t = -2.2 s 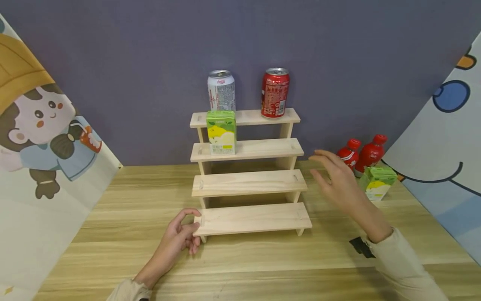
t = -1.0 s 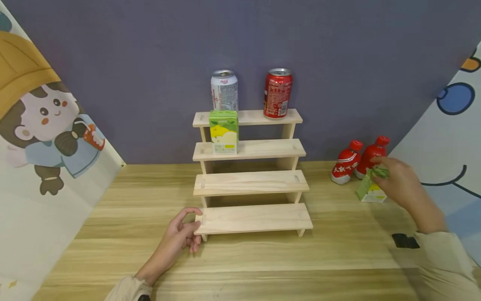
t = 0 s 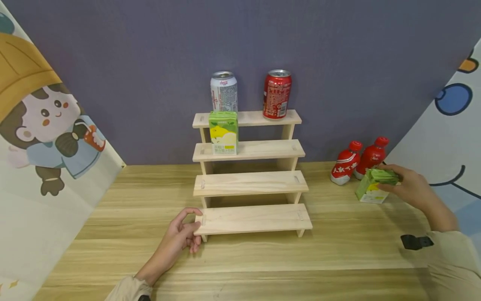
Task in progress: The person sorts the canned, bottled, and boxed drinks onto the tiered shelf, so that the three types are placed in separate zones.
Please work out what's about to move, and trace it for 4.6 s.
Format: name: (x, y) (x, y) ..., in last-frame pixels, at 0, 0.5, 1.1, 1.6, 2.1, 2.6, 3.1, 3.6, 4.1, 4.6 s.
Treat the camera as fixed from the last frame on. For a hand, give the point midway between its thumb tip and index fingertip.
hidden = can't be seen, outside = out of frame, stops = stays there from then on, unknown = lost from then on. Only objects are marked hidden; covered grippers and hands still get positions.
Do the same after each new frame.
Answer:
green and yellow juice box: (377, 186) (375, 187) (370, 187) (366, 182) (356, 180) (347, 176) (341, 166) (335, 151) (313, 135) (286, 131)
right hand: (383, 175) (384, 175) (380, 177) (377, 173) (368, 171) (359, 168) (355, 159) (351, 143) (327, 126) (296, 121)

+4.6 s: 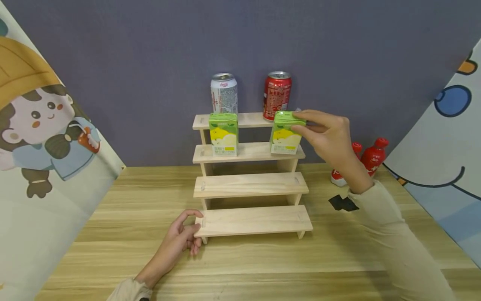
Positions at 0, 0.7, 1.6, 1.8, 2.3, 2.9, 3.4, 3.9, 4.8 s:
green and yellow juice box: (287, 133) (275, 133) (277, 133) (273, 131) stops
right hand: (297, 123) (282, 120) (288, 125) (293, 127) (316, 136) (354, 141) (349, 150) stops

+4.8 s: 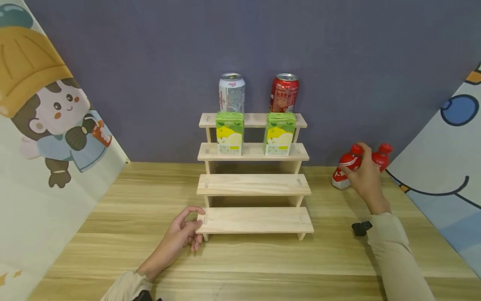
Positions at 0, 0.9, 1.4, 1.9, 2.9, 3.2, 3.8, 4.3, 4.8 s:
small red bottle: (347, 166) (341, 153) (342, 148) (338, 147) (284, 153) (267, 155) (236, 161) (232, 161) (232, 161)
right hand: (353, 155) (345, 142) (346, 136) (342, 135) (284, 143) (264, 145) (232, 149) stops

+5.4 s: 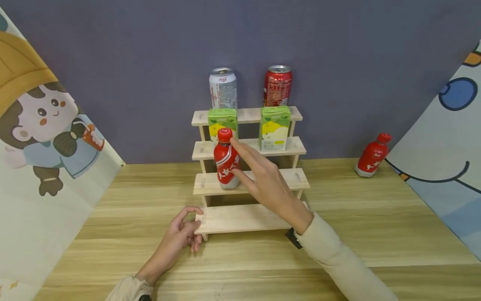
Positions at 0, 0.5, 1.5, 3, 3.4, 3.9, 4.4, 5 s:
small red bottle: (372, 156) (372, 156) (372, 156) (372, 156) (372, 156) (373, 157) (373, 158) (361, 157)
right hand: (234, 156) (259, 164) (327, 135) (384, 137) (382, 143) (384, 145) (383, 146) (369, 145)

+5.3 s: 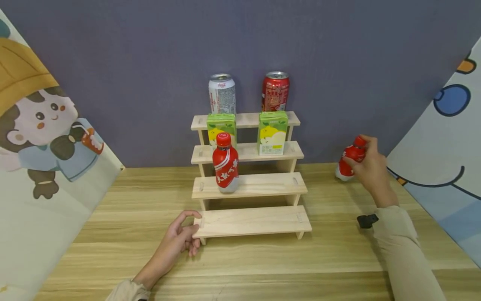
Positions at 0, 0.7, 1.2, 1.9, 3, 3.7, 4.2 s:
small red bottle: (351, 159) (343, 152) (334, 149) (320, 154) (283, 159) stops
right hand: (359, 146) (349, 140) (339, 138) (325, 143) (287, 151) stops

